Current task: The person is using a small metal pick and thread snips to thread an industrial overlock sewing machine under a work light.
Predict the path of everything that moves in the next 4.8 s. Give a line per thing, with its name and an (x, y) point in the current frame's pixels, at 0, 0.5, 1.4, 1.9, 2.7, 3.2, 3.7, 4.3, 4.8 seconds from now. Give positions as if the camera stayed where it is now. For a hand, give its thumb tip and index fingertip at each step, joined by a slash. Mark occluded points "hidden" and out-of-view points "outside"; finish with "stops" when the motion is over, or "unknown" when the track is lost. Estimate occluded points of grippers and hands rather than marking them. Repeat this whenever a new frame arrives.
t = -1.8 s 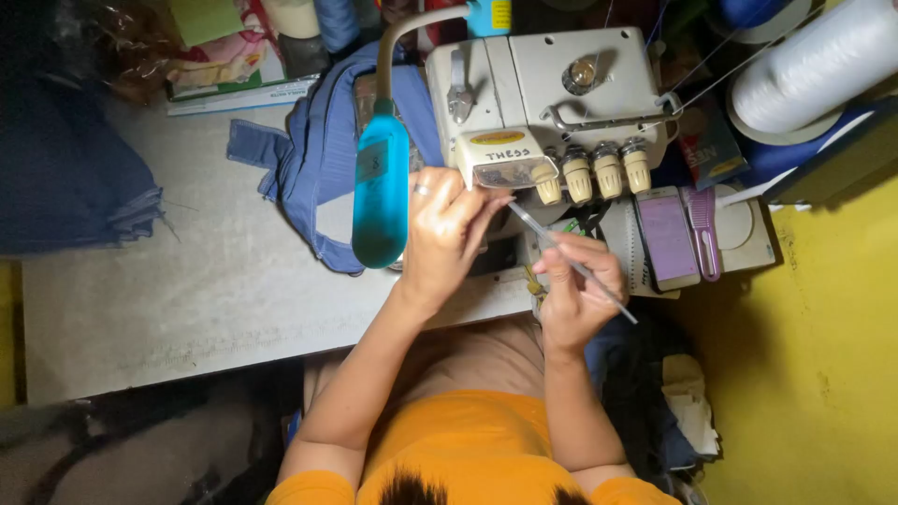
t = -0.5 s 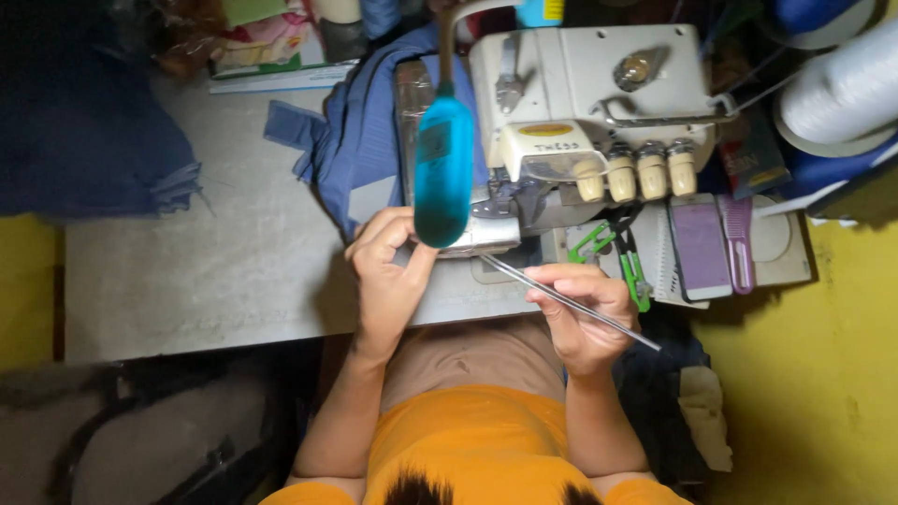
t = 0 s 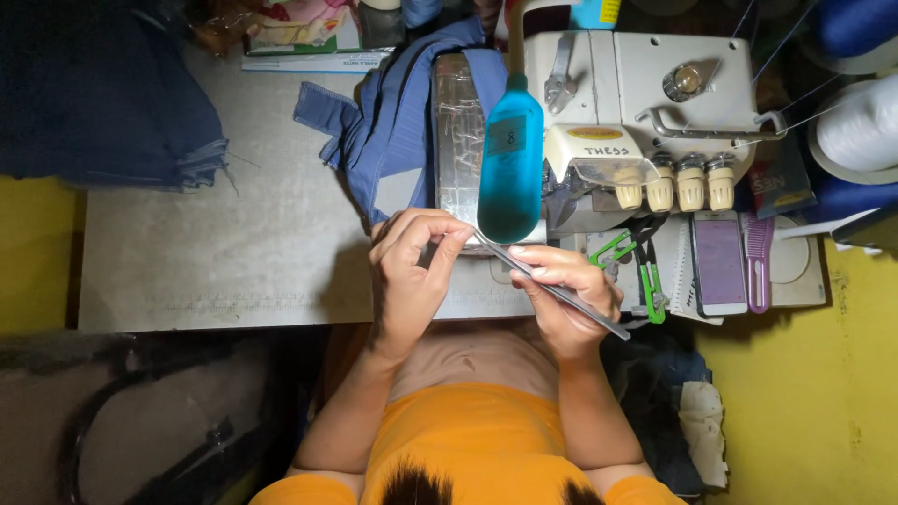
long metal tweezers: (551, 285) (631, 278) (643, 274) (644, 280) (642, 282) (636, 291) (639, 286) (648, 276) (648, 271)
teal gooseneck work lamp: (511, 167) (511, 167) (618, 191) (606, 195) (603, 195) (603, 195) (602, 197) stops
left hand: (467, 226)/(466, 234) (458, 270)/(396, 158) (568, 388)/(667, 258) (554, 401)/(659, 255) (544, 402)/(643, 251) (538, 398)/(647, 253) (545, 399)/(643, 252) (553, 399)/(646, 254) (560, 398)/(650, 252)
right hand: (509, 269)/(536, 277) (597, 251)/(614, 268) (640, 223)/(621, 225) (645, 236)/(627, 249) (642, 230)/(624, 237) (638, 249)/(645, 281) (645, 236)/(648, 281) (631, 224)/(628, 224) (625, 218)/(630, 209)

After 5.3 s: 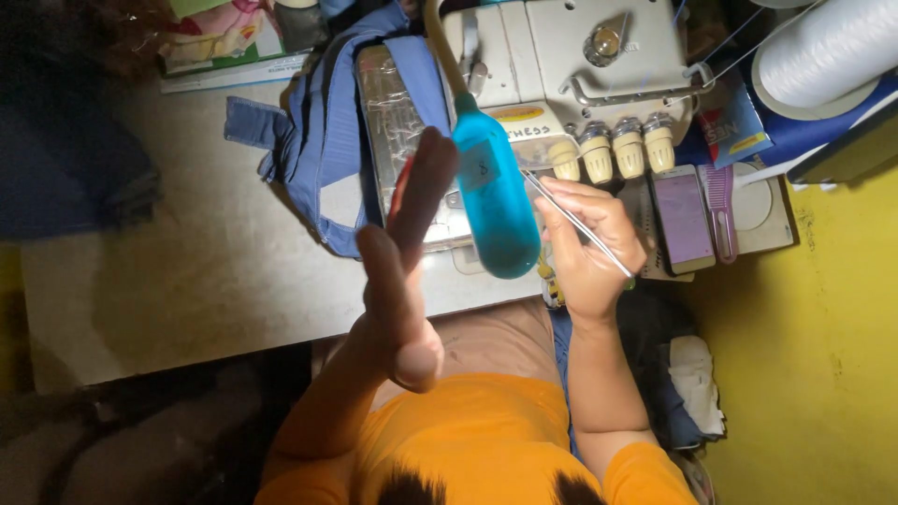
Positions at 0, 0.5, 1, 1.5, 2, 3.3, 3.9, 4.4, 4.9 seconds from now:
long metal tweezers: (578, 224) (572, 224) (579, 307) (727, 183) hidden hidden (516, 280) (488, 259) (500, 260)
left hand: (403, 368)/(373, 239) (389, 336)/(376, 179) (480, 220)/(481, 222) (447, 179)/(417, 186) (417, 136)/(404, 149) (404, 147)/(401, 147) (385, 213)/(398, 211) (386, 205)/(400, 221) (369, 209)/(399, 202)
right hand: (544, 200)/(557, 205) (536, 191)/(548, 197) (515, 272)/(539, 286) (729, 145)/(769, 130) (676, 101)/(659, 115) (755, 101)/(742, 84) (467, 269)/(483, 267) (448, 249)/(465, 251) (475, 252)/(491, 257)

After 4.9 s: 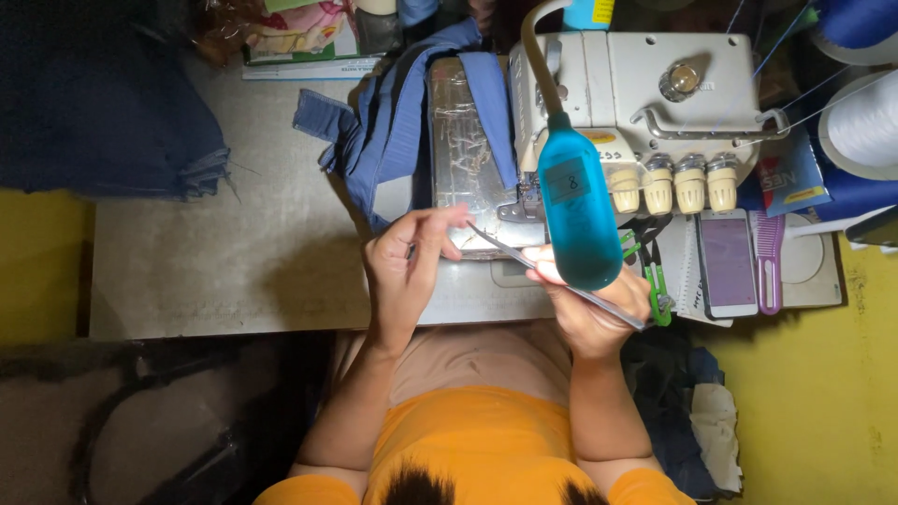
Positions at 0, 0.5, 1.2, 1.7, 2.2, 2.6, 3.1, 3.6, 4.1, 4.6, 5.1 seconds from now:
long metal tweezers: (556, 276) (689, 284) (633, 295) (638, 294) (633, 296) (631, 299) (651, 234) (642, 232) (640, 232) (680, 248) (713, 258)
left hand: (441, 210)/(467, 208) (525, 190)/(535, 181) (537, 165)/(527, 189) (536, 166)/(533, 186) (534, 166)/(531, 186) (536, 167)/(530, 189) (537, 165)/(529, 189) (540, 166)/(531, 189) (538, 166)/(529, 192) (539, 184)/(540, 190) (475, 160)/(479, 161)
right hand: (532, 265)/(547, 273) (666, 262)/(670, 270) (632, 233)/(617, 245) (628, 234)/(619, 241) (627, 233)/(619, 247) (626, 234)/(620, 247) (619, 196)/(617, 201) (618, 191)/(615, 210) (621, 187)/(614, 211) (622, 226)/(636, 229) (682, 246)/(706, 246)

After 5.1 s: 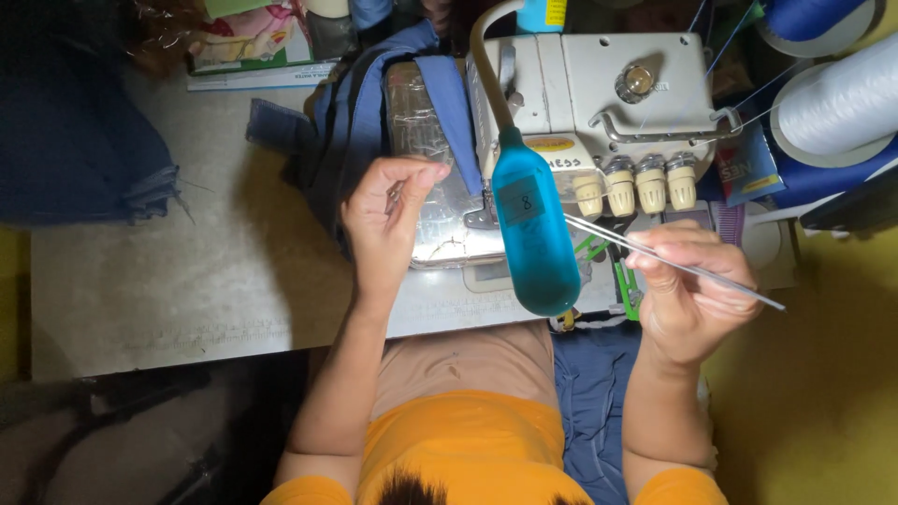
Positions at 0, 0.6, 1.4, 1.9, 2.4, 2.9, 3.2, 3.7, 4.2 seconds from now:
long metal tweezers: (673, 262) (649, 290) (584, 279) (641, 299) (640, 306) stops
left hand: (429, 173)/(434, 174) (509, 230)/(518, 232) (515, 248)/(508, 267) (507, 195)/(499, 202) (514, 204)/(490, 187) (516, 205)/(494, 188) (516, 204)/(494, 187) (518, 200)/(496, 185) (519, 198)/(500, 182)
right hand: (643, 251)/(666, 251) (628, 281)/(648, 279) (557, 238)/(553, 241) (642, 265)/(589, 255) (635, 270)/(590, 267) (639, 270)/(597, 273) stops

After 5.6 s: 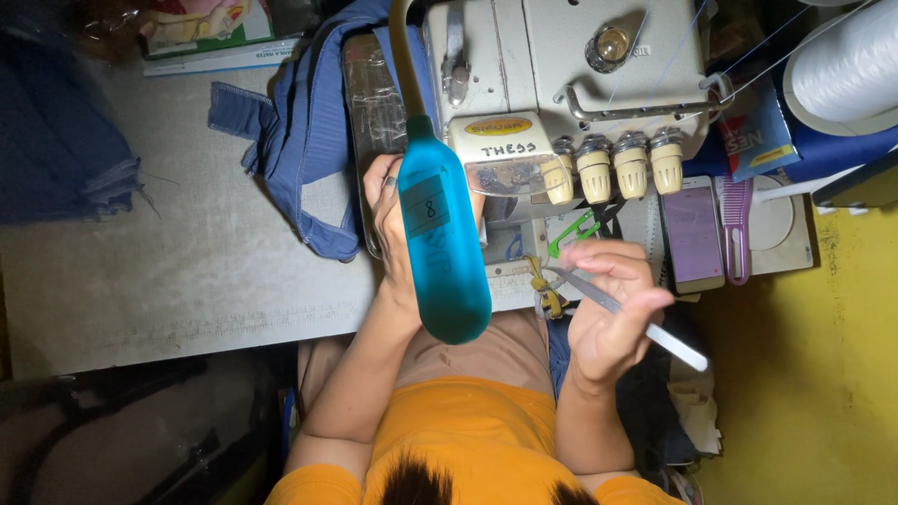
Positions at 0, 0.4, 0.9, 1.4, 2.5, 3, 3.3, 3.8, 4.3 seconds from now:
long metal tweezers: (624, 313) (586, 282) (528, 254) (519, 248) (519, 246) (520, 252) (520, 249) (534, 310) (545, 296)
left hand: (479, 174)/(462, 154) (484, 173)/(466, 153) (490, 171)/(476, 147) (492, 154)/(480, 130) (469, 168)/(420, 138) (467, 163)/(450, 182) (459, 174)/(432, 158) (475, 249)/(489, 226) (459, 222)/(467, 206)
right hand: (663, 299)/(579, 270) (580, 268)/(563, 274) (508, 234)/(515, 227) (500, 213)/(507, 204) (499, 220)/(509, 208) (497, 209)/(505, 200) (503, 224)/(503, 218) (509, 282)/(509, 282) (523, 275)/(520, 268)

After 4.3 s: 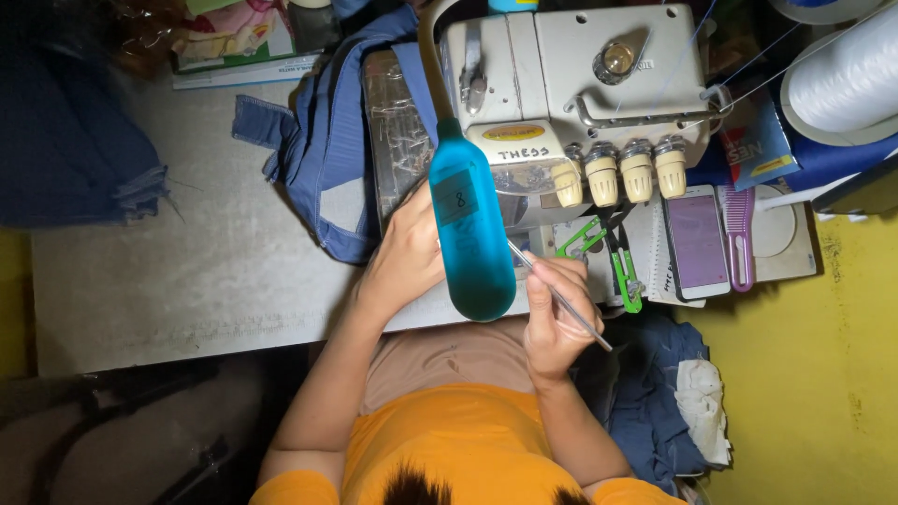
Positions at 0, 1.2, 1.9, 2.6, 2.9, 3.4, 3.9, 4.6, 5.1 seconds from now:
long metal tweezers: (557, 293) (589, 282) (537, 262) (613, 314) (785, 225) hidden hidden hidden hidden
left hand: (475, 223)/(483, 208) (466, 198)/(454, 189) (456, 195)/(450, 187) (488, 243)/(483, 243) (456, 240)/(459, 259) (440, 248)/(438, 261) (458, 236)/(465, 235) (481, 232)/(467, 254) (449, 229)/(449, 231)
right hand: (536, 273)/(533, 266) (564, 263)/(583, 259) (509, 215)/(511, 223) (555, 292)/(573, 305) (757, 201)/(750, 195) (679, 133)/(677, 114) (699, 100)/(676, 108) (657, 128)/(669, 111) (694, 97)/(687, 104)

